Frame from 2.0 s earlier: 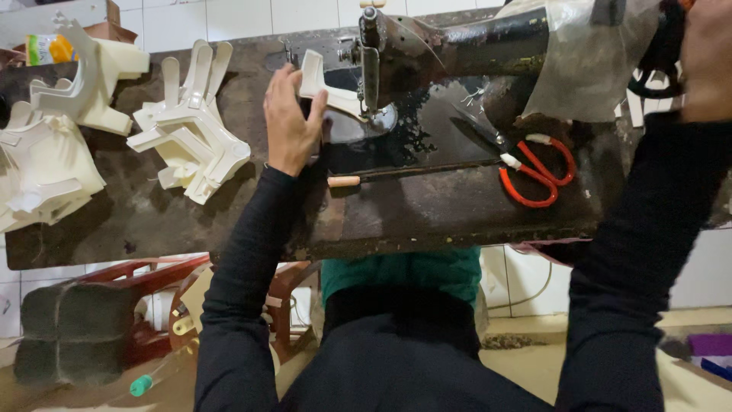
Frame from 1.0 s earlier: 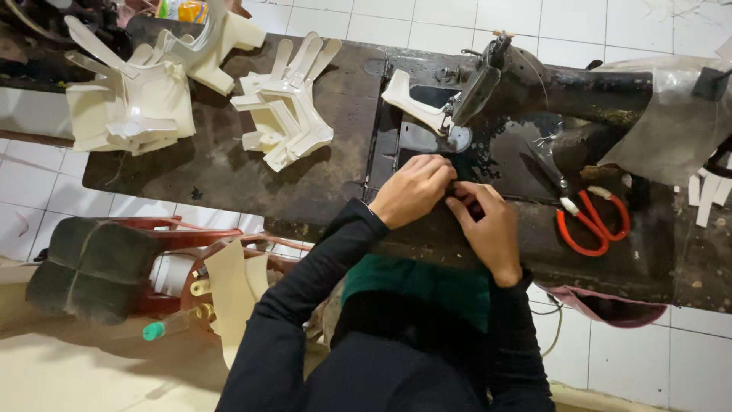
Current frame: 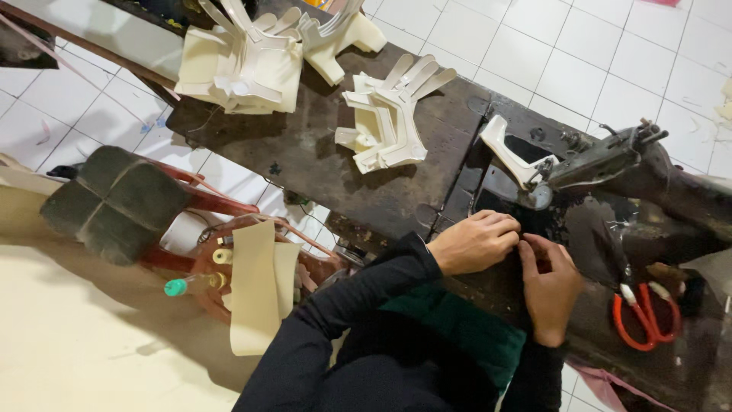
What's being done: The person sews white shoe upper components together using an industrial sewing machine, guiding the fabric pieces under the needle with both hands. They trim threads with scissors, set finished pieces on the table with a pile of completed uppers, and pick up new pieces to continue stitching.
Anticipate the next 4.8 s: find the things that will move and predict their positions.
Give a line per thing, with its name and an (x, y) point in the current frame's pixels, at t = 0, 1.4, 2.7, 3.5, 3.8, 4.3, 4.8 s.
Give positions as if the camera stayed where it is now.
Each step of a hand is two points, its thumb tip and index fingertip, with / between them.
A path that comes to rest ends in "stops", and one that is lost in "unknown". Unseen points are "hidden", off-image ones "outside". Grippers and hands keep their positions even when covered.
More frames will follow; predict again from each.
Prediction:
white angular shoe upper piece: (508, 157) (508, 157) (508, 157) (508, 157) (512, 146) (519, 187) (518, 189)
white rounded strip: hidden outside (498, 273) (545, 264) (564, 208) (552, 200) (546, 213)
left hand: (505, 251)/(513, 239) (688, 361)/(712, 350) (511, 264)/(504, 259) (539, 255)/(546, 245) (518, 177)/(520, 172) (515, 224)/(524, 209) (512, 225)/(514, 216)
right hand: (525, 243)/(531, 236) outside (650, 258)/(648, 254) (535, 279)/(561, 251) (580, 184)/(571, 180) (570, 197)/(566, 196) (543, 209)/(539, 206)

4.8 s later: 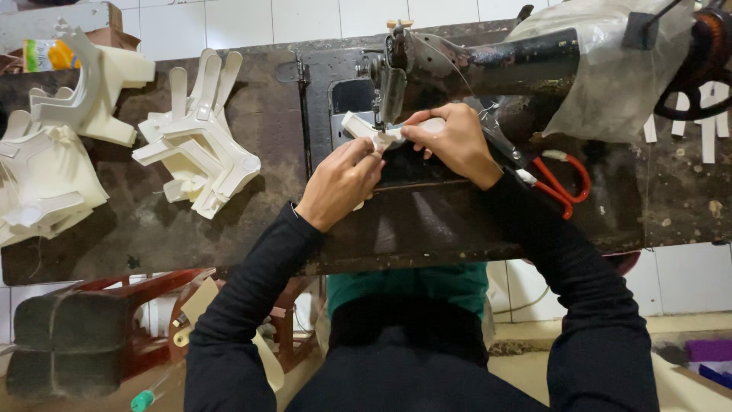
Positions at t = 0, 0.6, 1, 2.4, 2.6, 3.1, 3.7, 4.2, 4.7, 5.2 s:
white angular shoe upper piece: (364, 130) (362, 126) (360, 121) (360, 111) (359, 108) (358, 108) (416, 164) (412, 165) (411, 158) (413, 155)
white rounded strip: (414, 130) (415, 130) (415, 129) (400, 129) (399, 128) (398, 128) hidden hidden hidden hidden
left hand: (380, 168)/(378, 158) (377, 165)/(386, 137) (375, 164)/(385, 132) (371, 147)/(372, 134) (372, 147)/(372, 135) (372, 147)/(371, 137) (381, 159)/(374, 147) (376, 151)/(374, 144) (372, 150)/(371, 141) (376, 147)/(369, 140)
right hand: (407, 130)/(405, 127) (428, 141)/(434, 125) (729, 26)/(722, 18) (410, 137)/(406, 129) (409, 136)/(406, 127) (411, 136)/(407, 127) (430, 63)/(424, 19) (415, 101)/(413, 80) (415, 103)/(409, 88) (412, 101)/(408, 91)

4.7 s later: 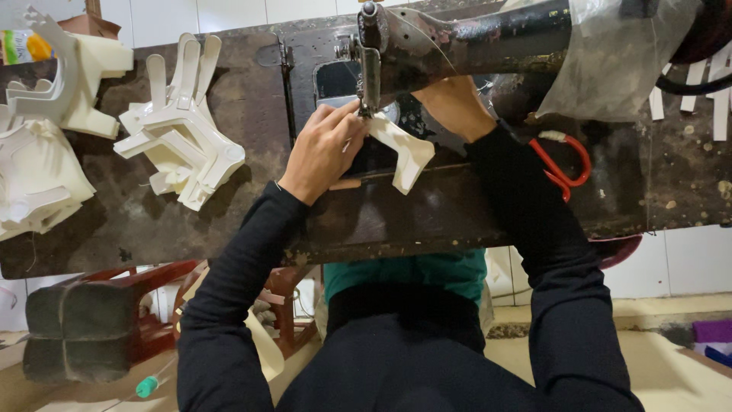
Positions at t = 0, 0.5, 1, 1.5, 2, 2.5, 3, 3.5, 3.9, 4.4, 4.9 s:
white angular shoe upper piece: (400, 142) (401, 138) (384, 122) (385, 122) (385, 119) (345, 74) (333, 66) (329, 50) (328, 34) (329, 28) (315, 40)
white rounded strip: hidden hidden (332, 109) (344, 116) (356, 122) (366, 128) (368, 147) (370, 132) (369, 122) (368, 116) (358, 102)
left hand: (361, 134)/(359, 125) (364, 131)/(356, 124) (389, 158)/(382, 145) (357, 120)/(353, 114) (354, 116)/(351, 112) (369, 135)/(351, 132) (364, 136)/(357, 101) (365, 142)/(360, 97) (362, 136)/(358, 99) (364, 123)/(363, 94) (361, 119)/(358, 104)
right hand: (405, 82)/(399, 67) (403, 81)/(398, 70) (394, 74)/(402, 24) (402, 79)/(402, 59) (402, 78)/(402, 65) (408, 76)/(409, 48) (400, 120)/(397, 110) (395, 140)/(384, 123) (398, 132)/(387, 118) (406, 82)/(403, 72) (407, 89)/(400, 89)

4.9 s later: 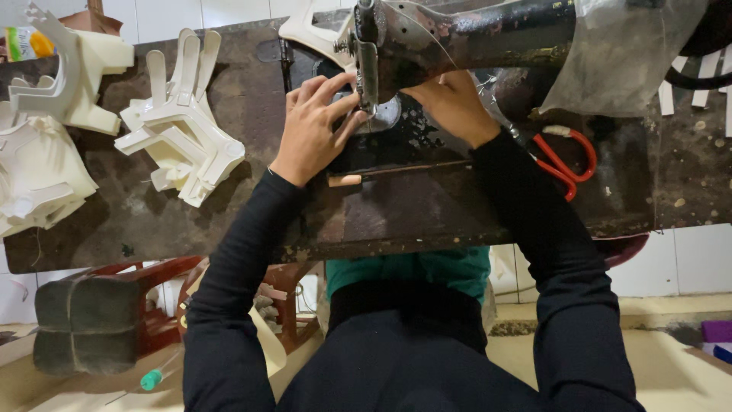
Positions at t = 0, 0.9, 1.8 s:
white angular shoe upper piece: (315, 34) (285, 110) (284, 165)
white rounded strip: (358, 97) (357, 118) (364, 125)
left hand: (361, 115)/(358, 100) (363, 140)/(353, 115) (365, 152)/(360, 126)
right hand: (409, 84)/(402, 84) (406, 88)/(403, 88) (406, 86)/(417, 99)

